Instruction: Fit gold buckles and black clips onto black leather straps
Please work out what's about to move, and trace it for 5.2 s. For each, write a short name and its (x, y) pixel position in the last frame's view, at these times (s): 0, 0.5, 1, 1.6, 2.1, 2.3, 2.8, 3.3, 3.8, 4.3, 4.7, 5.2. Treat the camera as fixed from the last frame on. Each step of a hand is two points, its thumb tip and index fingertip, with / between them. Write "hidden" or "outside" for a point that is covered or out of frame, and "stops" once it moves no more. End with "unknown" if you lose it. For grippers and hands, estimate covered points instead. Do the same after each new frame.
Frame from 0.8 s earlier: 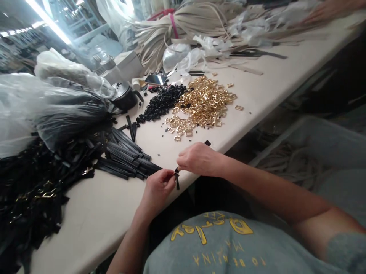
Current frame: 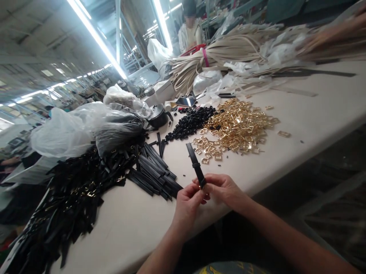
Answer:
black leather strap with buckle: (196, 164) (201, 154) (194, 157) (191, 162) (191, 166) (190, 171) (195, 166) (195, 164) (196, 160) (187, 167) (185, 168) (188, 171)
small black clip: hidden (165, 143) (190, 166) (197, 172) (199, 175) (198, 182) (199, 176) (200, 174) (203, 171) (197, 174) (199, 173) (197, 176)
left hand: (206, 189)/(207, 192) (165, 145)/(167, 144) (188, 163)/(188, 166) (198, 174)/(194, 170) (199, 177)/(199, 172) (198, 184)/(199, 180) (198, 176)/(194, 174) (198, 176)/(197, 173) (203, 176)/(200, 174) (189, 166)/(190, 166) (196, 170)/(198, 169) (195, 167)/(197, 174)
right hand: (202, 185)/(195, 184) (207, 172)/(208, 177) (204, 172)/(203, 177) (201, 176)/(204, 184) (201, 180)/(203, 186) (200, 185)/(204, 191) (201, 181)/(204, 187) (202, 178)/(203, 184) (202, 175)/(200, 177) (201, 179)/(199, 181) (200, 177)/(198, 181) (201, 181)/(200, 184)

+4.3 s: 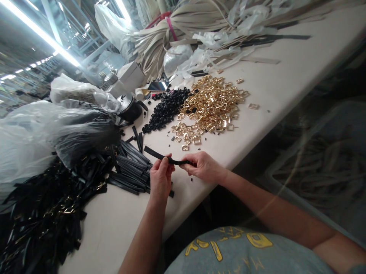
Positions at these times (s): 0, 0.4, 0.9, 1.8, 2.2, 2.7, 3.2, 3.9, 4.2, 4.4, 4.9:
black leather strap with buckle: (166, 158) (164, 159) (168, 162) (163, 154) (167, 157) (171, 153) (140, 167) hidden hidden hidden hidden
black leather strap: hidden hidden hidden hidden hidden hidden hidden hidden (136, 152) (141, 153) (156, 165)
left hand: (167, 157)/(169, 156) (176, 159)/(178, 157) (173, 157)/(178, 162) (171, 157)/(175, 154) (174, 158)/(178, 157) (181, 160)/(187, 159) (143, 167)/(152, 163) (131, 161)/(136, 155) (136, 156)/(140, 152) (135, 156)/(137, 153) (159, 163)/(139, 143)
right hand: (182, 167)/(181, 169) (181, 165)/(180, 169) (182, 169)/(182, 172) (179, 159)/(184, 168) (180, 164)/(185, 171) (183, 162)/(184, 165) (187, 158)/(186, 152) (181, 162)/(181, 161) (182, 162)/(181, 162) (182, 163)/(181, 164) (172, 181)/(169, 173)

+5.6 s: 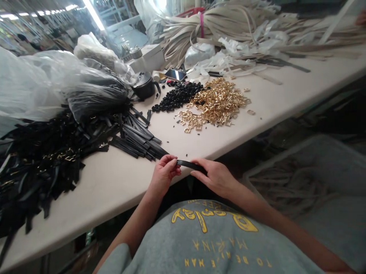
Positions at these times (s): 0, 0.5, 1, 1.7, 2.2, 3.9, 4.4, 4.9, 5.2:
black leather strap: (189, 165) (192, 168) (199, 162) (198, 153) (205, 137) hidden (202, 136) stops
pile of black clips: (178, 96) (178, 96) (178, 96) (178, 96) (177, 94) (166, 112) stops
left hand: (178, 160)/(175, 160) (187, 170)/(187, 166) (189, 170)/(187, 169) (195, 147)/(191, 153) (197, 94)/(199, 92) (178, 94)/(178, 93) (200, 87)/(199, 88) (198, 92)/(197, 96) (181, 105)/(182, 106)
right hand: (192, 171)/(190, 167) (191, 170)/(191, 170) (201, 164)/(201, 165) (197, 153)/(194, 152) (205, 137)/(205, 141) unknown

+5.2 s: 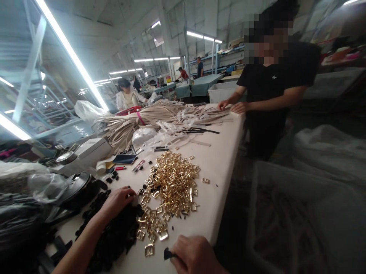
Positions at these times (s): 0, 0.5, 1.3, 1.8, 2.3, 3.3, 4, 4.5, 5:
black leather strap: (170, 255) (172, 248) outside outside outside outside outside outside outside
small black clip: hidden (128, 208) outside outside outside hidden hidden hidden hidden
small black clip: hidden hidden hidden hidden hidden (112, 254) outside outside hidden
left hand: (133, 197)/(136, 196) (130, 212)/(127, 208) outside outside outside (114, 262)/(116, 253) outside outside outside
right hand: (172, 257)/(176, 258) (173, 253)/(175, 255) outside outside outside outside outside outside outside/(140, 273)

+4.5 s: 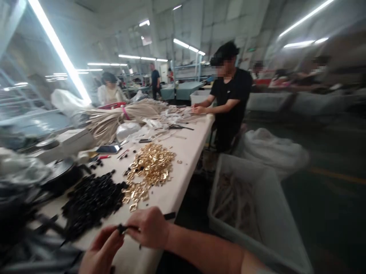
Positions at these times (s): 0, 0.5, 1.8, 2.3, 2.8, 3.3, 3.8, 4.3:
black leather strap: (133, 228) (136, 234) (146, 204) (146, 203) (135, 223) (119, 257) (124, 248) (132, 249)
gold buckle: hidden hidden (133, 201) (131, 212) (118, 238) (102, 266) (118, 252) (123, 251)
left hand: (125, 233)/(121, 229) (140, 239)/(138, 236) (136, 206)/(136, 203) (136, 209)/(136, 209) (114, 237)/(121, 228) (100, 258)/(113, 243) (118, 255)/(121, 238) (122, 250)/(122, 240)
right hand: (126, 232)/(130, 228) (131, 236)/(129, 217) (147, 207)/(147, 210) (148, 206)/(148, 209) (137, 225)/(139, 229) (123, 257)/(122, 261) (128, 250)/(128, 256) (131, 255)/(133, 262)

